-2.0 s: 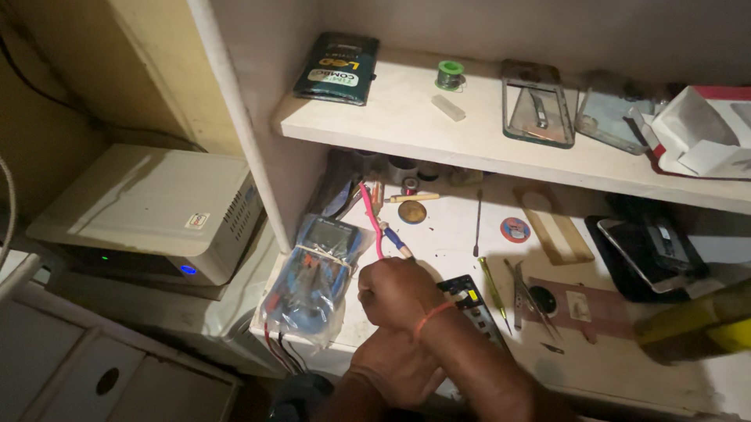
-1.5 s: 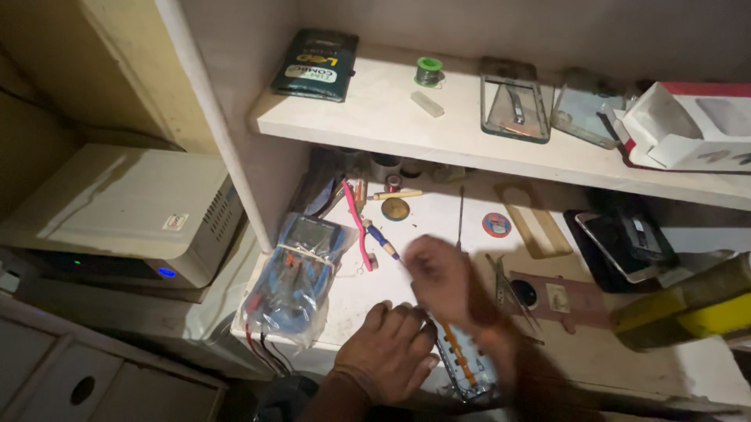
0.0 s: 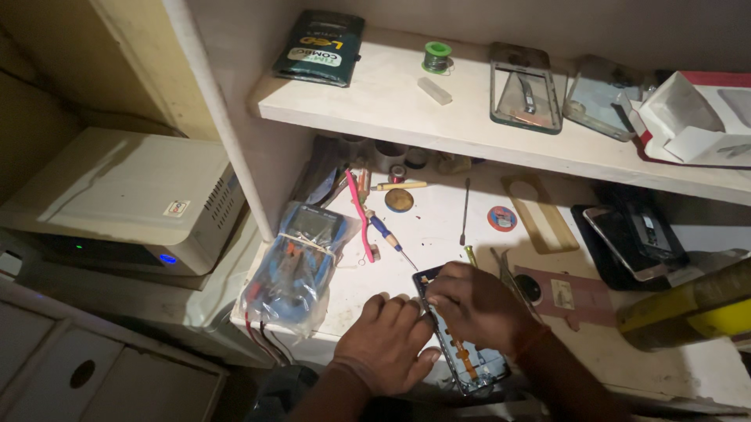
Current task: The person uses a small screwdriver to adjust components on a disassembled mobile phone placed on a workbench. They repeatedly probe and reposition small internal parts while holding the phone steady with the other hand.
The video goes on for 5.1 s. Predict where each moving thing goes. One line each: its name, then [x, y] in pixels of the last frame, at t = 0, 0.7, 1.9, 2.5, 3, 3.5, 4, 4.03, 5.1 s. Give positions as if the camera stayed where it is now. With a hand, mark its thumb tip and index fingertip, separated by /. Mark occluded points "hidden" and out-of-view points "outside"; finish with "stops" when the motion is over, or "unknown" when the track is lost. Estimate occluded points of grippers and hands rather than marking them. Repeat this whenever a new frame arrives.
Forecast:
small yellow-green screwdriver: [472, 259] [472, 259] [496, 265] [497, 244] [502, 255] [498, 262] [501, 259] [501, 259] [498, 264]
left hand: [432, 356]/[423, 321] [435, 357]/[427, 321] [434, 350]/[416, 302] [432, 351]/[416, 298] [432, 350]/[417, 297] [431, 355]/[421, 302] [432, 352]/[423, 301] [433, 352]/[423, 301] [432, 350]/[417, 299]
right hand: [431, 302]/[434, 301] [438, 298]/[435, 297] [477, 281]/[491, 285] [467, 263]/[479, 249] [463, 271]/[501, 225] [468, 275]/[505, 235] [463, 275]/[500, 233] [463, 275]/[499, 233] [462, 282]/[493, 238]

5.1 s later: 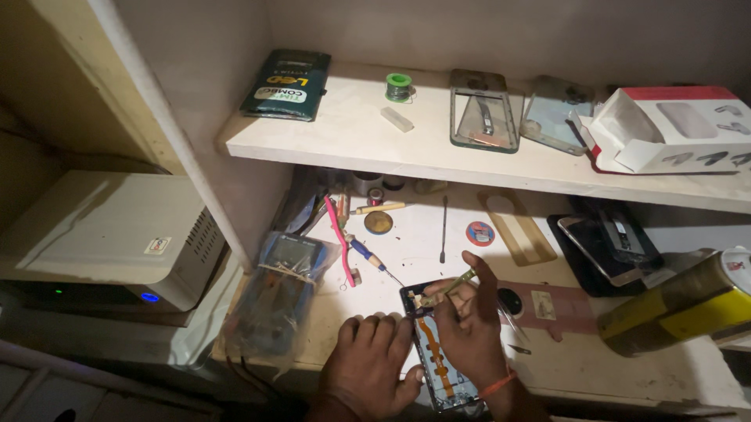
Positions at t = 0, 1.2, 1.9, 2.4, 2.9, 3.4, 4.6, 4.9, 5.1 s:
small yellow-green screwdriver: [454, 285] [422, 286] [423, 287] [429, 287] [432, 287] [426, 291] [508, 298] [508, 302] [499, 304]
right hand: [441, 300]/[467, 254] [415, 288]/[409, 267] [411, 289]/[402, 267] [414, 295]/[419, 269] [417, 296]/[422, 272] [421, 297]/[414, 272] [518, 312]/[523, 304] [517, 326]/[522, 307] [510, 332]/[517, 310]

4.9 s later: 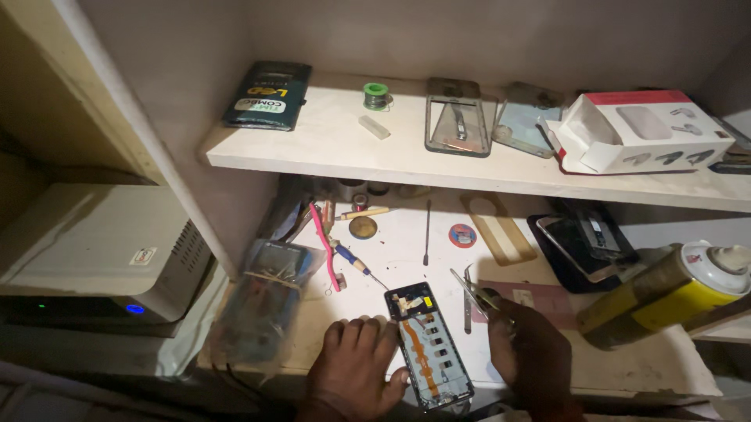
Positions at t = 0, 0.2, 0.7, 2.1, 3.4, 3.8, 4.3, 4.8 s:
disassembled black phone: [428, 347] [428, 347] [428, 347] [480, 305] [465, 329] [443, 339] [430, 345] [430, 344]
small yellow-green screwdriver: [488, 300] [481, 302] [465, 311] stops
left hand: [401, 372]/[386, 323] [402, 373]/[387, 322] [400, 372]/[384, 323] [410, 375]/[385, 307] [407, 379]/[388, 330] [408, 377]/[386, 324] stops
right hand: [496, 323]/[501, 305] [490, 330]/[496, 308] [498, 324]/[505, 312] [489, 359]/[511, 332] [508, 379]/[504, 353] [482, 394]/[471, 364] [450, 406]/[454, 388] [443, 410]/[444, 389]

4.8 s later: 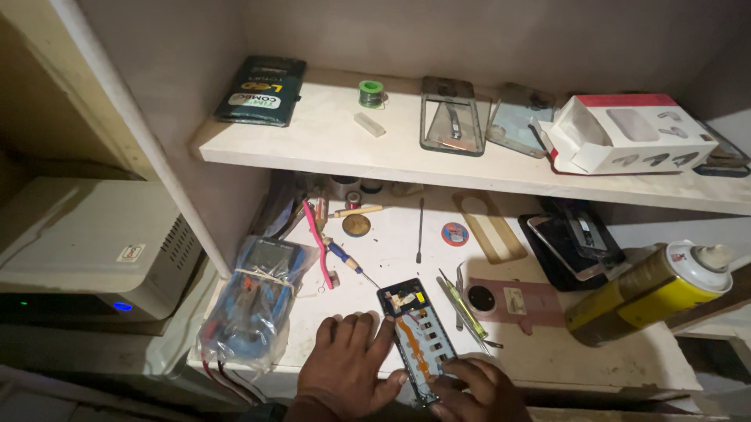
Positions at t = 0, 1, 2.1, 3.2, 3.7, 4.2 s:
right hand: [435, 406]/[436, 385] [409, 363]/[418, 316] [416, 326]/[422, 321] [412, 331]/[404, 295] stops

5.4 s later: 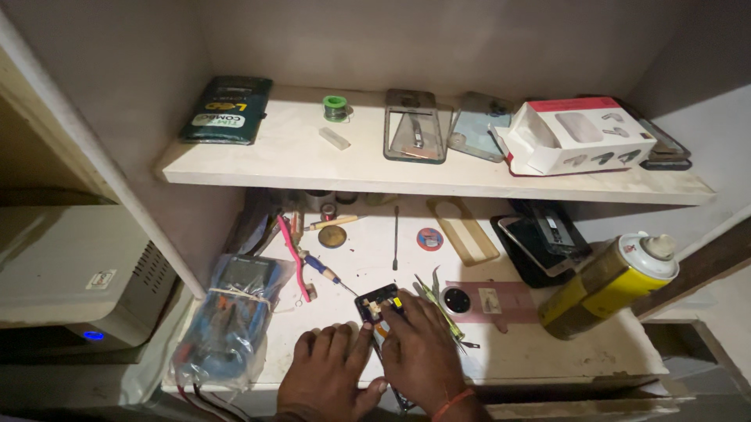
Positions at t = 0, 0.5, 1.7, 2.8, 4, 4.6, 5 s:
right hand: [393, 336]/[386, 306] [391, 332]/[386, 303] [393, 329]/[397, 326] [398, 339]/[410, 344] [439, 319]/[428, 324] [453, 329]/[445, 338] [437, 392]/[443, 381]

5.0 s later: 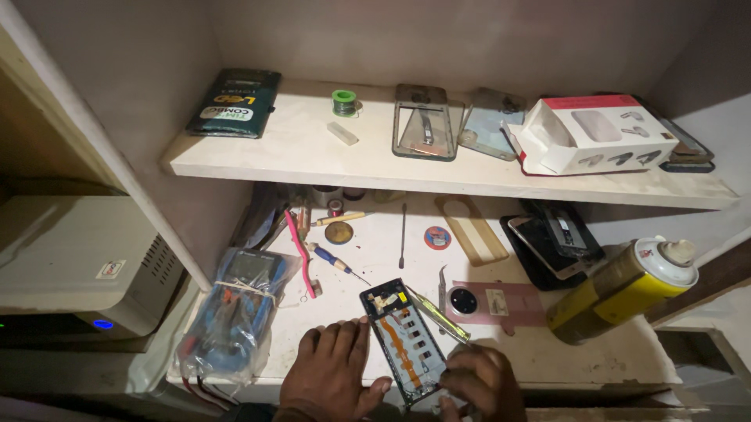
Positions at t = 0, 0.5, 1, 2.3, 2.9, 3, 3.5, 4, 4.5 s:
disassembled black phone: [406, 340] [402, 326] stops
pink phone back cover: [498, 302] [498, 302] [498, 302] [498, 302] [498, 302] [498, 302] [494, 302] [492, 295] [490, 276]
right hand: [441, 393]/[448, 382] [430, 379]/[432, 365] [420, 389]/[432, 356] [419, 390]/[433, 360] [420, 390]/[435, 362] [431, 384]/[441, 356] [510, 324]/[495, 294] [513, 302]/[506, 279] [505, 299]/[500, 292]

